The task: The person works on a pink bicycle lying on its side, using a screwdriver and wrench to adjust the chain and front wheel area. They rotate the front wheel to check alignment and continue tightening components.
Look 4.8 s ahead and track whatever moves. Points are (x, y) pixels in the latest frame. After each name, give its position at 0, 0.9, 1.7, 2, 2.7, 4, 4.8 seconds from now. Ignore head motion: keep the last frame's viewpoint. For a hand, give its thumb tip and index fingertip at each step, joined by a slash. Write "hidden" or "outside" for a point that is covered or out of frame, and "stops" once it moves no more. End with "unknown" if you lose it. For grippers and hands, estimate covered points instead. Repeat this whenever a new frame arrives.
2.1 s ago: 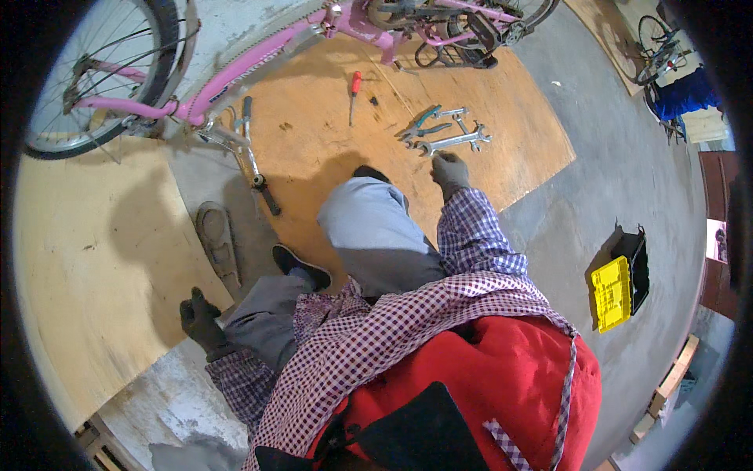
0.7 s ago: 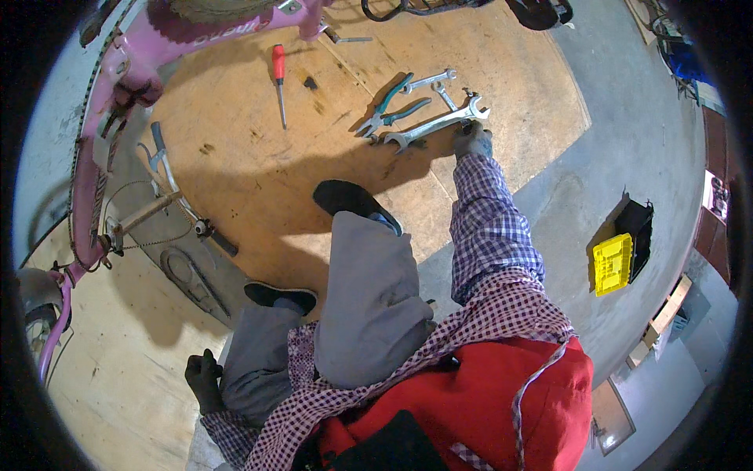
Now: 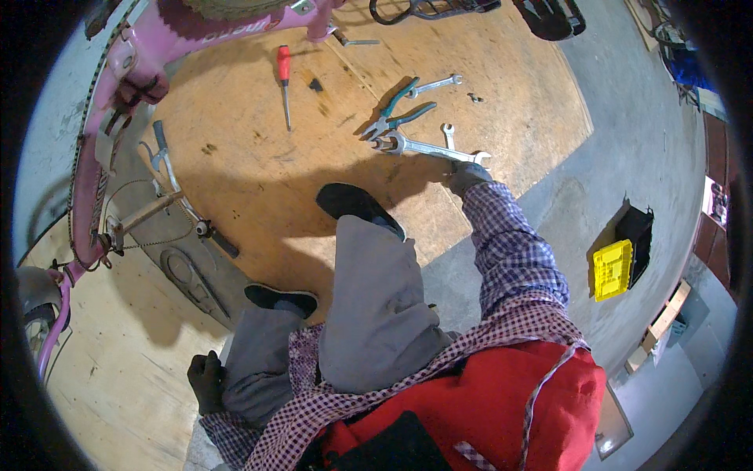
medium silver open-end wrench: (434, 85) (431, 100) (439, 107) (445, 106) (449, 152) (227, 408) (180, 394)
large silver open-end wrench: (435, 151) (418, 151) (418, 151) (418, 151) (418, 151) hidden hidden
small silver wrench: (449, 139) (416, 156) (416, 156) (416, 156) (416, 156) hidden hidden
left hand: (211, 352)/(213, 365) (211, 337)/(212, 347) (199, 341)/(203, 349) (203, 340)/(208, 347) (187, 360)/(191, 361) outside (243, 459)/(239, 452)
right hand: (446, 174)/(450, 169) (437, 101)/(439, 93) (424, 116)/(433, 107) (428, 118)/(437, 114) (426, 172)/(426, 176) outside outside

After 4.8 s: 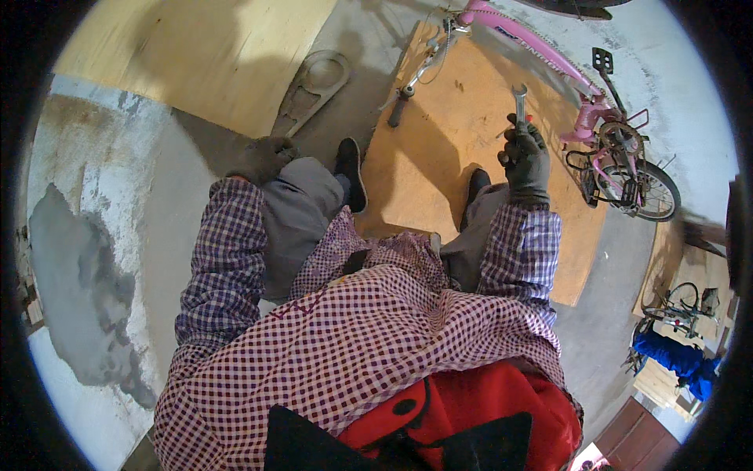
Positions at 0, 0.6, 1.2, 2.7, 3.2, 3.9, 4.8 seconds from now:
medium silver open-end wrench: (520, 110) (505, 111) (497, 92) outside outside outside outside
pink bicycle's front wheel and fork: (571, 5) (571, 5) (571, 5) outside outside hidden hidden
left hand: (293, 155)/(288, 149) (292, 136)/(286, 131) (285, 110)/(269, 119) outside outside outside outside
right hand: (520, 128)/(512, 119) (504, 128)/(496, 120) (502, 111)/(488, 106) outside outside outside outside

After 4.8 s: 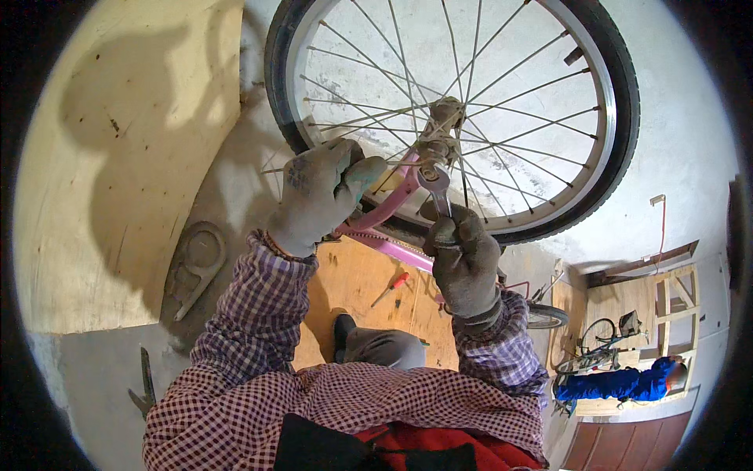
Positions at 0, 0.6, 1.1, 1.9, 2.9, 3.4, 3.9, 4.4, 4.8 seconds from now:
medium silver open-end wrench: (440, 198) (451, 205) (477, 198) (423, 152) (435, 203) (494, 202) (491, 161) (419, 172) (446, 207)
pink bicycle's front wheel and fork: (449, 114) (459, 123) (450, 128) (376, 151) (464, 138) stops
front axle nut: (429, 172) (439, 182) (443, 186) (430, 192) (463, 177) (457, 176) stops
left hand: (366, 171)/(353, 154) (382, 168)/(362, 173) (382, 184)/(377, 177) (375, 184)/(369, 174) (354, 173)/(353, 166) (352, 173)/(349, 161) (341, 169)/(346, 155) stops
right hand: (442, 225)/(433, 213) (442, 238)/(444, 237) (505, 225)/(502, 216) (421, 72)/(423, 61) (391, 241)/(383, 218) (530, 237)/(544, 220) (533, 136)/(542, 116) (362, 196)/(357, 166) (425, 259)/(413, 235)

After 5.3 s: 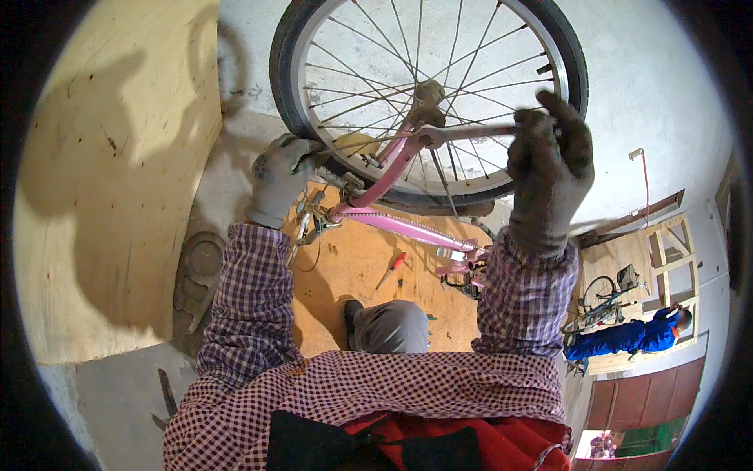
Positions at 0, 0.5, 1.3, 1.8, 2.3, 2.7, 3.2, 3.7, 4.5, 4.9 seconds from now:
medium silver open-end wrench: (473, 132) (399, 135) (408, 179) (427, 182) (415, 152) (410, 147) (408, 136) (428, 113) (476, 182) (402, 277)
pink bicycle's front wheel and fork: (429, 93) (427, 92) (417, 86) (411, 83) (415, 81) (403, 74) (401, 73) (393, 71) (412, 76) (427, 79)
front axle nut: (426, 139) (420, 138) (418, 137) (416, 122) (416, 122) (406, 117) (391, 108) (389, 105) (381, 98) (382, 91)
left hand: (314, 156)/(313, 145) (311, 145)/(308, 137) (306, 158)/(305, 144) (310, 176)/(299, 143) (331, 154)/(329, 120) (327, 136)/(329, 117) (327, 128)/(323, 109) (309, 126)/(314, 107) (359, 122)/(346, 101) (390, 114)/(370, 92)
right hand: (540, 117)/(541, 99) (302, 141)/(303, 125) (396, 243)/(392, 226) (428, 209)/(434, 194) (423, 181)/(417, 173) (417, 172)/(413, 164) (418, 163)/(419, 152) (463, 112)/(462, 105) (536, 143)/(519, 135) (436, 247)/(429, 244)

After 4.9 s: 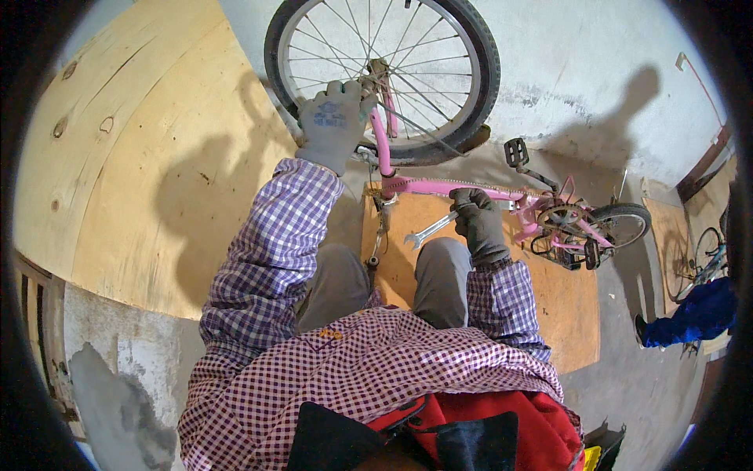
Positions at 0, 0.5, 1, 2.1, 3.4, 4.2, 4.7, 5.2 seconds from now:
medium silver open-end wrench: (435, 227) (428, 244) (429, 254) (423, 269) stops
left hand: (370, 102)/(352, 94) (367, 93)/(349, 102) (362, 101)/(345, 99) (355, 108)/(345, 104) (368, 104)/(349, 99) (369, 99)/(353, 97) (366, 100)/(346, 110) (368, 103)/(347, 113)
right hand: (459, 195)/(454, 195) (453, 216)/(447, 213) (453, 232)/(448, 228) (446, 250)/(442, 248) stops

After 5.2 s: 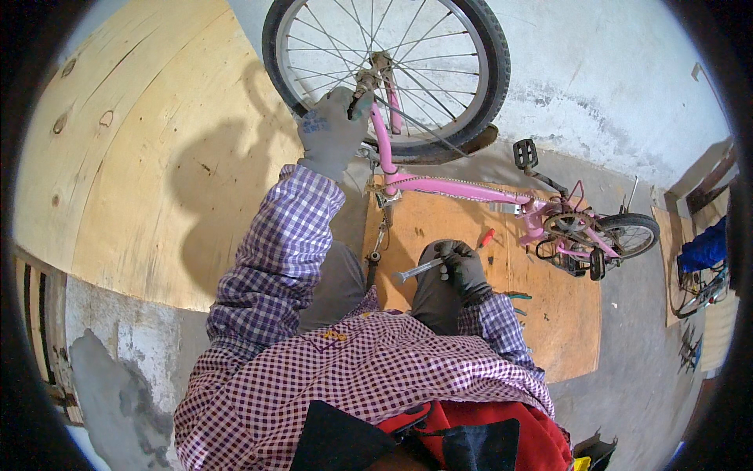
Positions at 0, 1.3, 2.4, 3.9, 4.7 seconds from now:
medium silver open-end wrench: (422, 268) (415, 248) (416, 245) (428, 248) (432, 246)
left hand: (369, 98)/(347, 107) (356, 86)/(358, 71) (353, 83)/(353, 68) (356, 74)/(351, 67) (358, 72)/(353, 65)
right hand: (447, 254)/(441, 249) (437, 238)/(435, 235) (439, 234)/(434, 230) (454, 239)/(452, 237) (454, 239)/(454, 234)

